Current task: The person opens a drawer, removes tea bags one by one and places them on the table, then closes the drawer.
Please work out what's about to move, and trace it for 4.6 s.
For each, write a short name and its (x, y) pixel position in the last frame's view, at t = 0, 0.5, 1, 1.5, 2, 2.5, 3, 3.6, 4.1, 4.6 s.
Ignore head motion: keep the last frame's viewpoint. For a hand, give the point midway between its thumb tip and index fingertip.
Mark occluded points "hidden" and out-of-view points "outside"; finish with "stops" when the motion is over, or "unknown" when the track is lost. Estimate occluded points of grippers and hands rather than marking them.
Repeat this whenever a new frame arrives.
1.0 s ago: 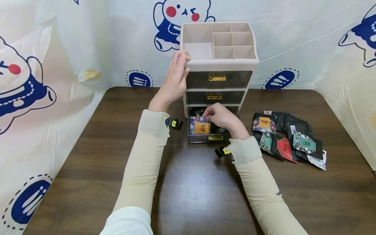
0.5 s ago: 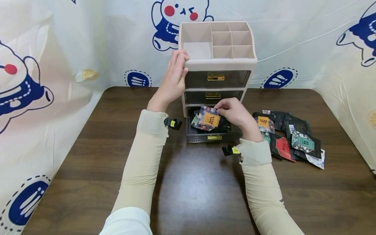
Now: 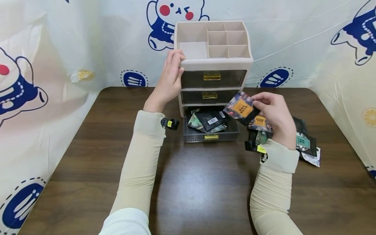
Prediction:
purple tea bag with orange label: (242, 108) (274, 109) (282, 118) (279, 124) stops
right hand: (247, 101) (280, 105) (287, 116) (290, 116) (270, 102) (228, 100) (201, 108) (194, 117) (197, 120) (200, 121)

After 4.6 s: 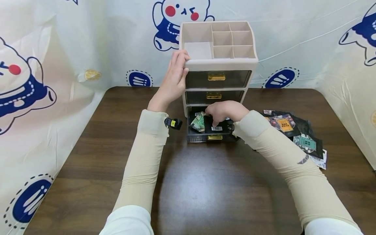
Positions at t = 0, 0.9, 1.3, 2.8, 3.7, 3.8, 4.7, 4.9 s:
black tea bag with barcode: (215, 125) (216, 121) (219, 121) (254, 107) (305, 111) (305, 111) (292, 126) (292, 126)
right hand: (204, 121) (206, 112) (209, 109) (261, 97) (313, 111) unknown

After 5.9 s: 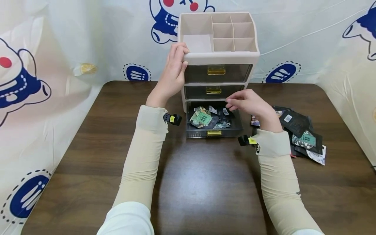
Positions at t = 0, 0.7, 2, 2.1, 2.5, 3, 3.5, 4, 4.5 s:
floral tea bag with green label: (203, 118) (203, 118) (199, 118) (200, 117) (207, 111) (242, 105) (277, 111) (276, 122) (272, 122)
right hand: (222, 100) (201, 109) (195, 110) (196, 109) (206, 103) (245, 100) (280, 108) (279, 119) (286, 113)

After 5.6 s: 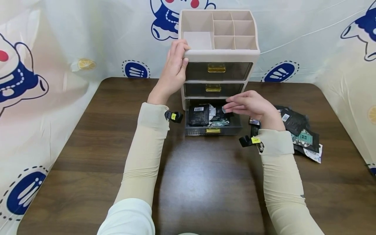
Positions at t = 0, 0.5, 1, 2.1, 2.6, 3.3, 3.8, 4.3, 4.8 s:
black tea bag with barcode: (199, 115) (199, 115) (198, 115) (197, 112) (205, 108) (241, 105) (275, 109) (294, 122) (291, 124)
right hand: (224, 99) (210, 103) (204, 104) (197, 106) (205, 104) (241, 103) (276, 107) (296, 121) (302, 122)

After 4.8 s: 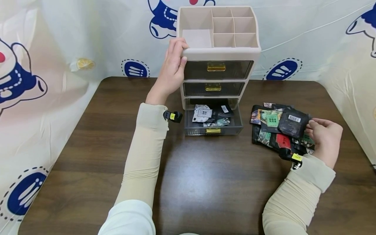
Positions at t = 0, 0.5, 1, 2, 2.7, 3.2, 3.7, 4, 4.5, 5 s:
white patterned tea bag: (204, 114) (204, 114) (204, 114) (199, 115) (198, 121) (198, 120) (200, 119) (202, 117) (212, 111) (242, 102)
right hand: (305, 121) (294, 106) (240, 89) (193, 110) (191, 114) (191, 111) (196, 110) (198, 106) (210, 99) (245, 93)

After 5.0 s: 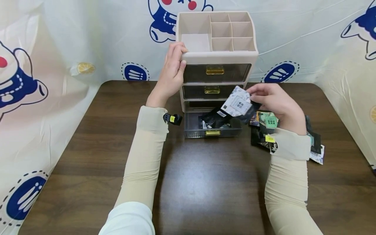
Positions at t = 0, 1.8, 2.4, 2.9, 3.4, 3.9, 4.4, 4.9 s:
white patterned tea bag: (240, 104) (299, 128) stops
right hand: (243, 95) (311, 127) (298, 108) (265, 95) (228, 101) (207, 110) (205, 117) (203, 119)

